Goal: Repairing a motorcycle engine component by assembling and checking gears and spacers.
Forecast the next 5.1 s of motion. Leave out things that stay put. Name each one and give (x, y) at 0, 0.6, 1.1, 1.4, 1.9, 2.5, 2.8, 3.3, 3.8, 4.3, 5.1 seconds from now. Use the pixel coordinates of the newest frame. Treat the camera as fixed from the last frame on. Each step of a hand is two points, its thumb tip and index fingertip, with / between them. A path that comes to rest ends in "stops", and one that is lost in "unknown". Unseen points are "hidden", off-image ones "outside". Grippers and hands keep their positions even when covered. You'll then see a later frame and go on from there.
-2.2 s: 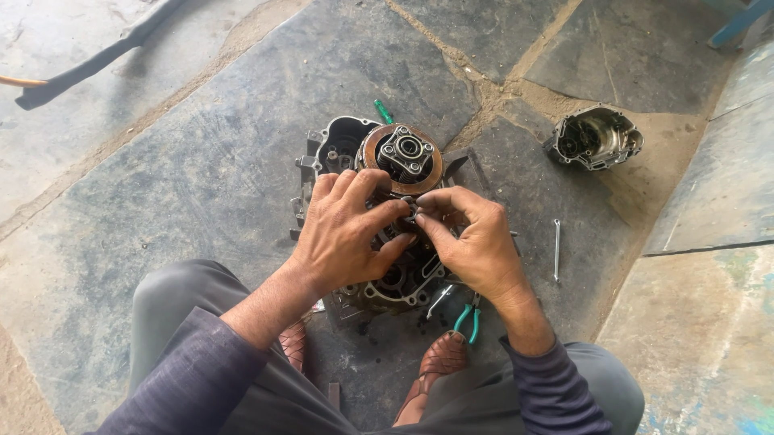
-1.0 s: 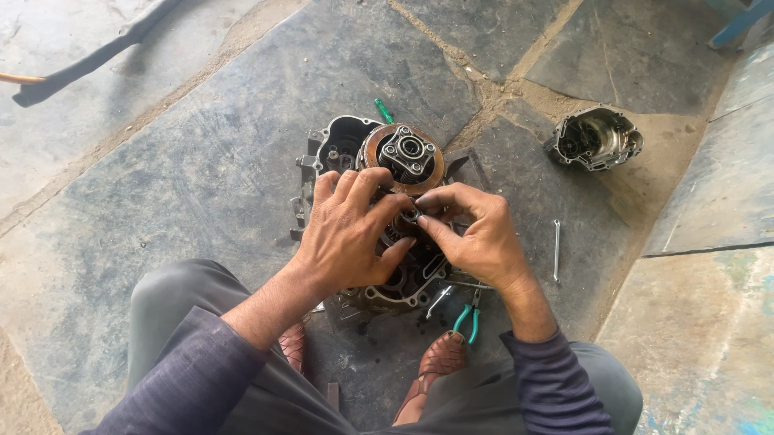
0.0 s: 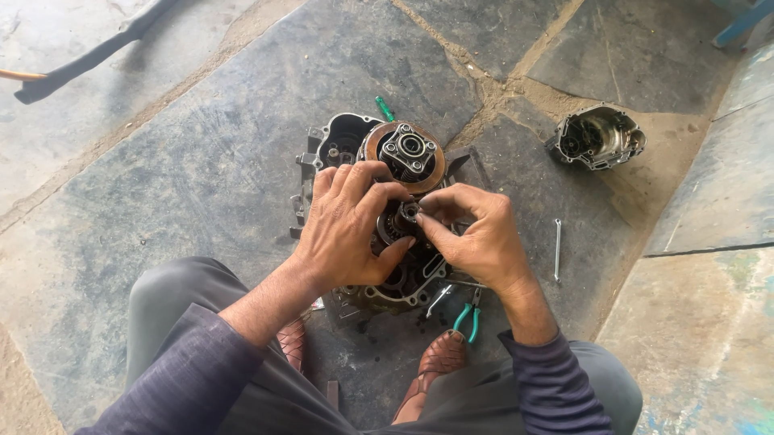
left hand: (402, 242)/(402, 190) (402, 241)/(400, 196) (400, 240)/(401, 196) (401, 239)/(401, 196) (402, 240)/(402, 194) (407, 235)/(405, 195) (407, 233)/(406, 193) (404, 234)/(405, 194) (402, 233)/(404, 194) (381, 245)/(390, 178) (383, 244)/(393, 185)
right hand: (420, 218)/(422, 204) (419, 216)/(427, 216) (441, 220)/(428, 206) (441, 220)/(429, 209) (430, 220)/(421, 203) (419, 221)/(418, 205) (418, 220)/(420, 208) (432, 218)/(426, 209) (436, 223)/(428, 214) (435, 226)/(427, 212) (418, 220)/(419, 210)

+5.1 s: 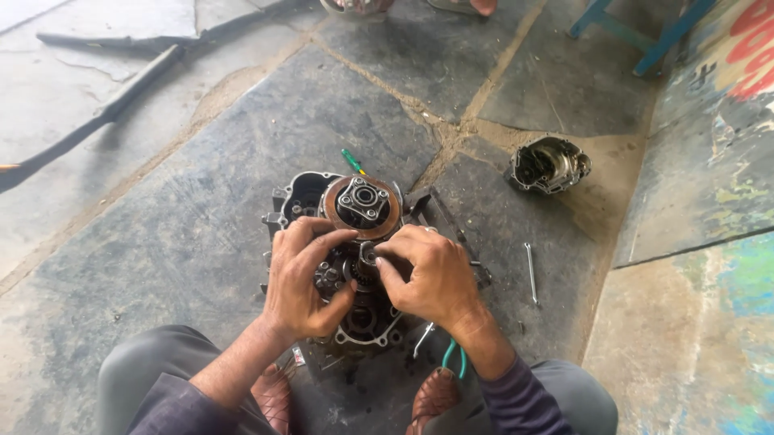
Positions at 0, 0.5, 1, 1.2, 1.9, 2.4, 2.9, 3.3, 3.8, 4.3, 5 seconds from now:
left hand: (348, 288)/(350, 232) (354, 293)/(357, 238) (352, 297)/(357, 241) (353, 296)/(357, 240) (355, 290)/(358, 239) (359, 271)/(355, 239) (364, 276)/(357, 250) (366, 276)/(357, 251) stops
right hand: (380, 261)/(380, 251) (377, 257)/(385, 251) (375, 265)/(380, 255) (374, 263)/(382, 254) (409, 248)/(414, 228) (421, 264)/(426, 241) (468, 286)/(478, 261) (461, 294)/(462, 267) stops

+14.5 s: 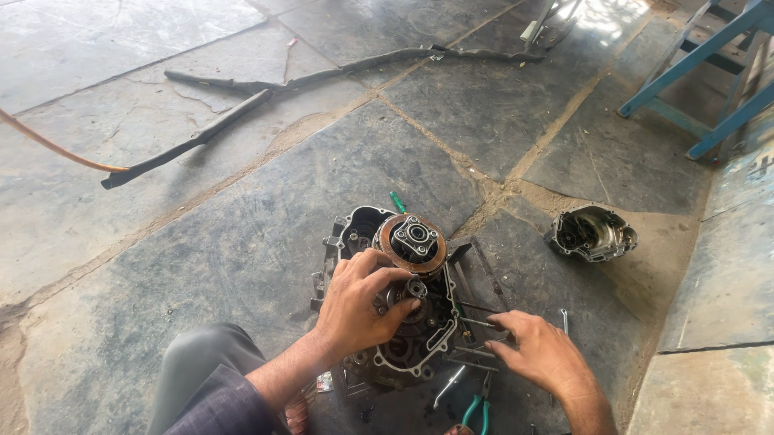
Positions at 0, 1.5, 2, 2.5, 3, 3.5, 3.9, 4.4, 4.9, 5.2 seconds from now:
left hand: (412, 305)/(407, 274) (414, 306)/(408, 277) (411, 306)/(406, 276) (418, 301)/(407, 253) (413, 310)/(416, 286) (420, 310)/(416, 272) (418, 307)/(412, 272) stops
right hand: (488, 347)/(492, 322) (489, 334)/(502, 323) (498, 321)/(506, 302) (450, 366)/(456, 345) (447, 363)/(452, 346) (449, 365)/(453, 349) (447, 367)/(451, 349) (466, 347)/(471, 330) (483, 349)/(494, 342) (466, 355)/(477, 340)

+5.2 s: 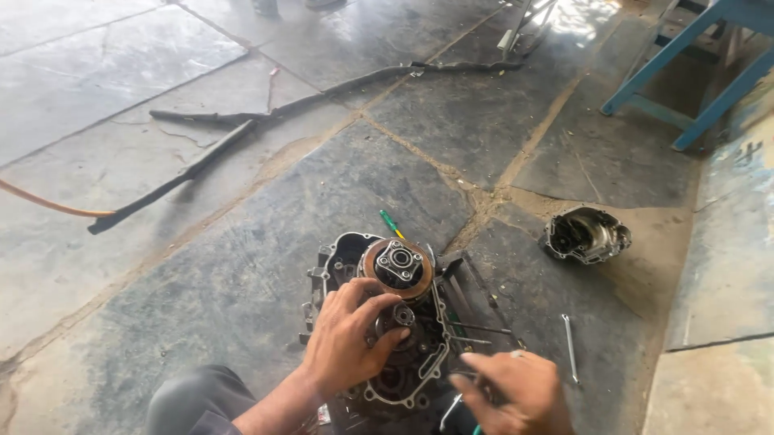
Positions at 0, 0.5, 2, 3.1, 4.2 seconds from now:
right hand: (459, 382)/(469, 365) (443, 387)/(452, 379) (439, 391)/(447, 388) (436, 395)/(445, 389) (436, 397)/(445, 389)

